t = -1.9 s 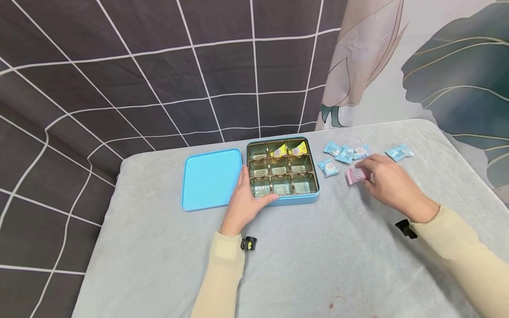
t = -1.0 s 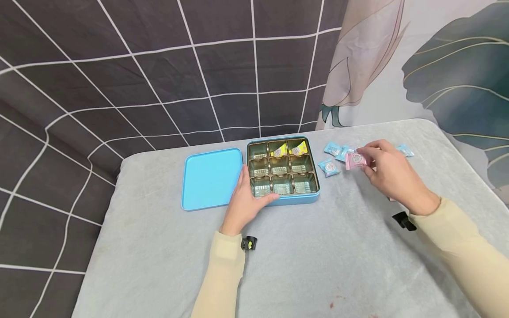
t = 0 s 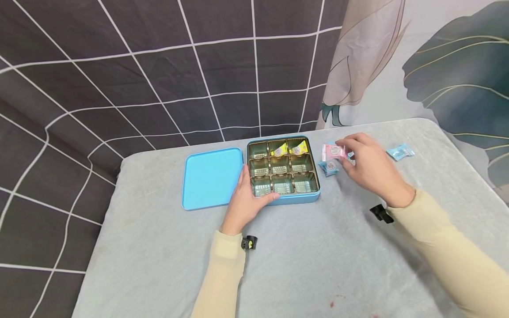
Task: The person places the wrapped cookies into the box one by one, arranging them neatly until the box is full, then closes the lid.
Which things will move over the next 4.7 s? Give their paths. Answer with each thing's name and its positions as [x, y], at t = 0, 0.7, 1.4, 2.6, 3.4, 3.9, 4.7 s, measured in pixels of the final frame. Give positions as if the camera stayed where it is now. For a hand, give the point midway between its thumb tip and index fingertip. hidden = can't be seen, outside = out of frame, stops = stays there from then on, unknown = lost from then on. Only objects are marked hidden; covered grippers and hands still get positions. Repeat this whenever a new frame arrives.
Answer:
pink wrapped cookie: [334, 153] [311, 146] [283, 146] [264, 145] [256, 152] [253, 153] hidden
right hand: [344, 150] [320, 145] [291, 143] [274, 143] [264, 150] stops

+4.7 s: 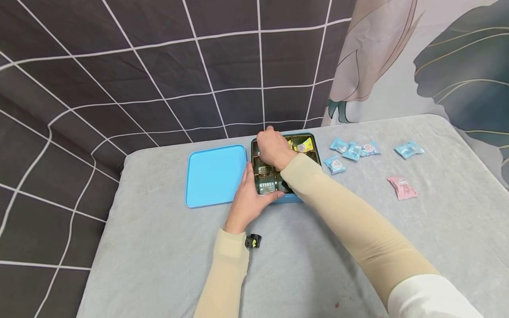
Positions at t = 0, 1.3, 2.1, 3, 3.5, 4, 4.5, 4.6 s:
right hand: [266, 147] [272, 146] [311, 148] [379, 155] [413, 162] [409, 177] [405, 187] [403, 185]

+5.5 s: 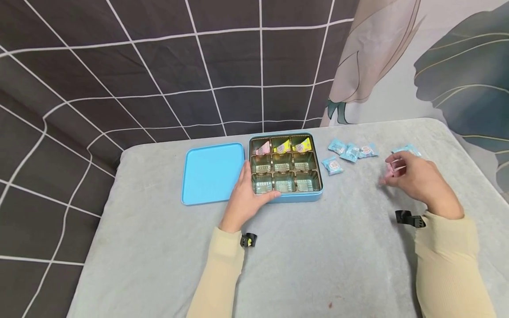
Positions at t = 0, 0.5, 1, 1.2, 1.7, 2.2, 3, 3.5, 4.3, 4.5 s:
pink wrapped cookie: [394, 169] [381, 170] [375, 169] [374, 167] [371, 164] [362, 162] [337, 158] [327, 159] [314, 161] [312, 161]
right hand: [388, 172] [385, 169] [382, 166] [382, 164] [379, 161] [372, 159] [348, 157] [337, 157] [321, 160] [319, 160]

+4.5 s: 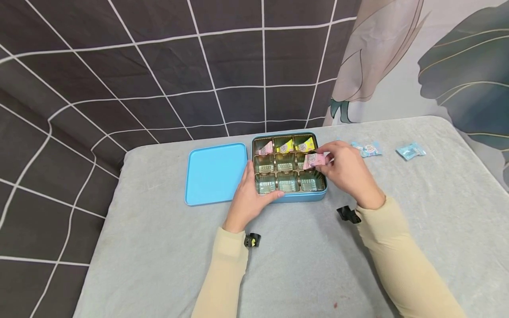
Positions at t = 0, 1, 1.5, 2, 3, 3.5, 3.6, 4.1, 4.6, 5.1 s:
right hand: [323, 159] [316, 158] [313, 160] [315, 162] [320, 161] [326, 158] [328, 157] [339, 154] [346, 157] [343, 160]

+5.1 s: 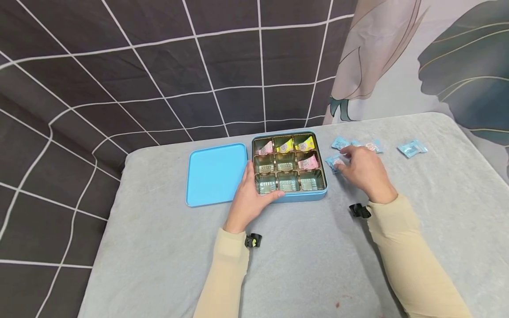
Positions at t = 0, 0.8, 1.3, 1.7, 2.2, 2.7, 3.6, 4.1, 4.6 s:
blue wrapped cookie: [336, 163] [334, 164] [334, 164] [334, 165] [334, 166] [336, 165] [336, 160] [336, 153] [335, 151]

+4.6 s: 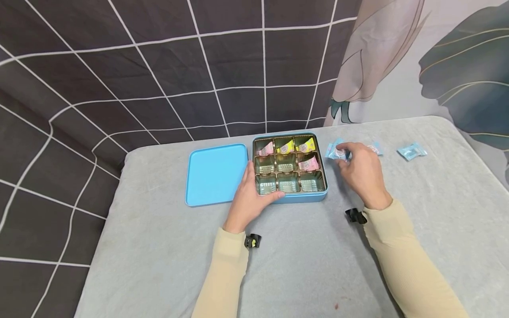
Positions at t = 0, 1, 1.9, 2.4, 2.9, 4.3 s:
blue wrapped cookie: [336, 153] [326, 151] [312, 152] [307, 155] [298, 158] [286, 163]
right hand: [344, 154] [333, 150] [319, 154] [313, 157] [303, 159] [291, 162]

